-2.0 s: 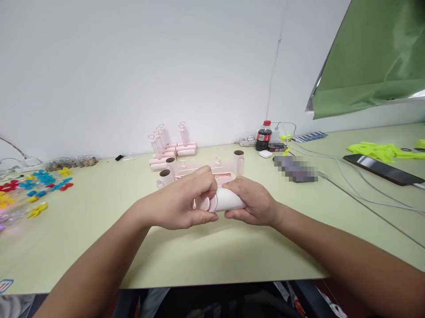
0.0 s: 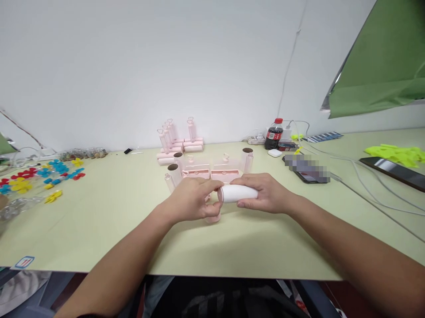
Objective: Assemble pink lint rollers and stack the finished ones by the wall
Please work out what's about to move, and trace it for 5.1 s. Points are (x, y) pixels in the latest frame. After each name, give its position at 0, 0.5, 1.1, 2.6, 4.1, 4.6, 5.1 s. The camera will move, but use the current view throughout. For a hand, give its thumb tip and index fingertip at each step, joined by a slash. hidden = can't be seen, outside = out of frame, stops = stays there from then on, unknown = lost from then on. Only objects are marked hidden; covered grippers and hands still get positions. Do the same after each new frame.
white lint roll: (239, 193) (244, 180) (234, 189) (210, 163) (252, 174) stops
pink roller frame: (212, 217) (214, 207) (218, 213) (205, 191) (199, 185) (197, 184) (196, 182)
clear pink roller handle: hidden hidden (182, 226) (184, 209) (187, 207) stops
round pink end cap: (218, 195) (217, 182) hidden (225, 197) stops
left hand: (215, 202)/(222, 191) (213, 192)/(221, 176) (226, 194)/(221, 173) (196, 166)/(196, 168) (177, 159)/(178, 171) (174, 159)/(176, 171) (173, 158)/(174, 170)
right hand: (237, 205)/(230, 190) (245, 187)/(236, 180) (237, 180)/(229, 195) (233, 190)/(230, 185) (238, 206)/(225, 201) (236, 206)/(226, 200) (230, 205)/(224, 206)

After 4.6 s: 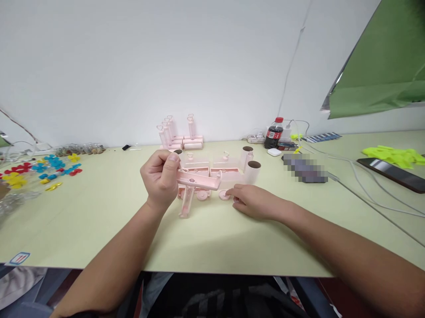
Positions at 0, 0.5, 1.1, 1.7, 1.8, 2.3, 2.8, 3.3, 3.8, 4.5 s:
pink roller frame: (198, 181) (197, 179) (195, 178) (227, 191) (226, 198) (222, 193) (188, 159) (238, 179) (232, 196) (241, 193)
clear pink roller handle: (187, 202) (186, 201) (187, 200) (239, 195) (239, 195) (238, 196) (260, 185) (222, 225) (221, 233) (221, 223)
left hand: (175, 155)/(176, 167) (173, 154)/(174, 167) (171, 155)/(173, 166) (214, 174)/(213, 178) (222, 186)/(224, 185) (235, 188)/(227, 195) (204, 165)/(199, 163) (233, 177)/(231, 182) (228, 189)/(225, 190) (234, 190)/(226, 195)
right hand: (235, 204)/(225, 199) (230, 203)/(223, 204) (217, 211)/(213, 189) (232, 201)/(234, 202) (237, 204)/(240, 207) (237, 205)/(245, 205) (262, 199)/(271, 202) (225, 226)/(217, 207) (223, 236)/(218, 212) (221, 230)/(212, 209)

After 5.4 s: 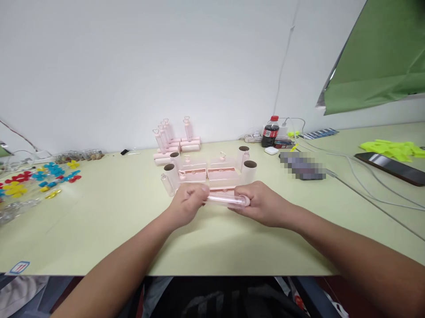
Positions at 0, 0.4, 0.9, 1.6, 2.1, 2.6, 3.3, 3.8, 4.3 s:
clear pink roller handle: (242, 201) hidden hidden (230, 208) (253, 183) stops
clear roller cover: (222, 199) (201, 171) (191, 164) (222, 184) stops
left hand: (206, 184)/(196, 206) (184, 164)/(186, 184) (178, 162)/(184, 180) (233, 211)/(221, 212) (195, 177)/(192, 195) (235, 237)/(244, 210) (232, 224)/(229, 217) (232, 226)/(237, 220) (233, 227)/(237, 221)
right hand: (231, 208)/(248, 208) (240, 174)/(245, 179) (229, 170)/(225, 170) (236, 212)/(248, 213) (250, 190)/(259, 197) (222, 251)/(222, 249) (219, 241)/(205, 227) (222, 245)/(207, 229) (221, 243)/(207, 230)

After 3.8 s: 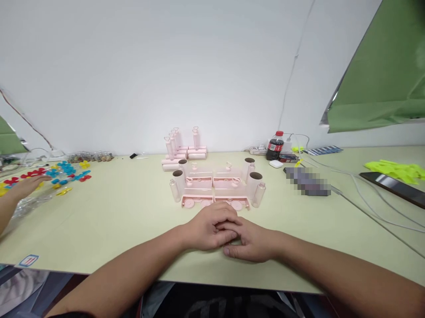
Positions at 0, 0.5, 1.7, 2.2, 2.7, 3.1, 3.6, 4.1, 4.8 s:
white lint roll: (253, 185) (253, 185) (252, 183) (253, 183) (264, 162) (224, 215) (214, 201) (218, 204) (221, 205)
left hand: (237, 234)/(242, 228) (238, 235)/(242, 229) (226, 209)/(219, 215) (227, 212)/(220, 217) (227, 211)/(219, 218) (236, 227)/(231, 202) (227, 211)/(219, 200) (230, 216)/(224, 201) (231, 216)/(227, 199)
right hand: (225, 253)/(211, 236) (225, 251)/(211, 237) (242, 191)/(243, 177) (244, 189)/(246, 178) (268, 178)/(269, 153) (231, 212)/(218, 203) (235, 220)/(228, 205) (236, 221)/(236, 222) (236, 208)/(243, 213)

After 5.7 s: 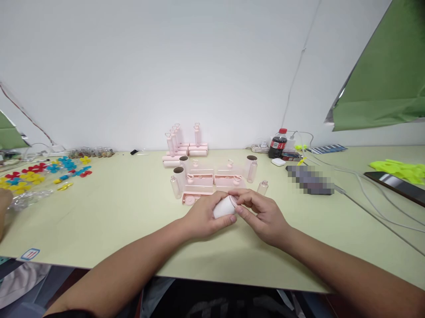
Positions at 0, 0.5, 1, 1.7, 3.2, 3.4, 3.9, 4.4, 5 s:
white lint roll: (224, 208) (222, 201) (213, 194) (220, 196) (223, 190) (230, 194) (230, 202) stops
round pink end cap: (227, 203) (227, 203) (227, 203) hidden (242, 191) (248, 188) (239, 185) (235, 193) (229, 182)
round pink end cap: (234, 202) (230, 196) (217, 185) hidden hidden hidden hidden hidden (231, 226)
left hand: (236, 218)/(235, 199) (233, 211)/(229, 195) (222, 199)/(215, 181) (206, 177)/(208, 194) (210, 178)/(210, 189) (224, 196)/(220, 192) (239, 223)/(238, 204) (238, 225)/(237, 203) (234, 211)/(226, 182)
right hand: (237, 207)/(237, 208) (246, 207)/(248, 199) (234, 210)/(228, 199) (234, 220)/(232, 220) (242, 198)/(243, 195) (246, 196)/(246, 190) (244, 204)/(246, 190) (243, 211)/(238, 194) (231, 231)/(231, 186)

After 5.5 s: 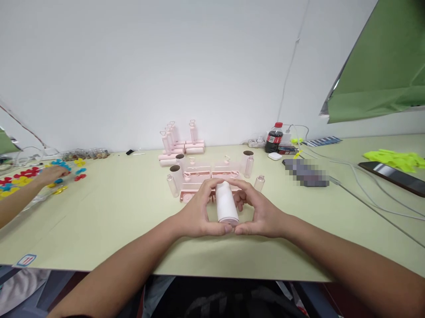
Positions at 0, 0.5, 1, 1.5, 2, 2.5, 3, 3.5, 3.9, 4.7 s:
white lint roll: (226, 203) (199, 176) (202, 181) (205, 188) (206, 191) (214, 209) (214, 206) (219, 215) (220, 215) (220, 211)
pink roller frame: (238, 195) (229, 194) (232, 209) (228, 229) (230, 236) (233, 232) (233, 225) (237, 228) (236, 227) (234, 218)
round pink end cap: (229, 223) (192, 175) (190, 167) (197, 170) hidden hidden hidden hidden hidden hidden
left hand: (230, 230)/(225, 181) (193, 173)/(198, 166) (185, 166)/(212, 176) (191, 168)/(217, 188) (195, 170)/(220, 193) (211, 184)/(225, 213) (209, 182)/(225, 216) (214, 187)/(231, 227) (214, 186)/(238, 224) (216, 187)/(233, 215)
right hand: (233, 227)/(228, 182) (247, 209)/(240, 198) (252, 210)/(251, 212) (243, 211)/(237, 209) (240, 218)/(238, 214) (232, 204)/(244, 210) (234, 199)/(237, 203) (230, 197)/(230, 198) (231, 195)/(233, 192) (234, 196)/(231, 189)

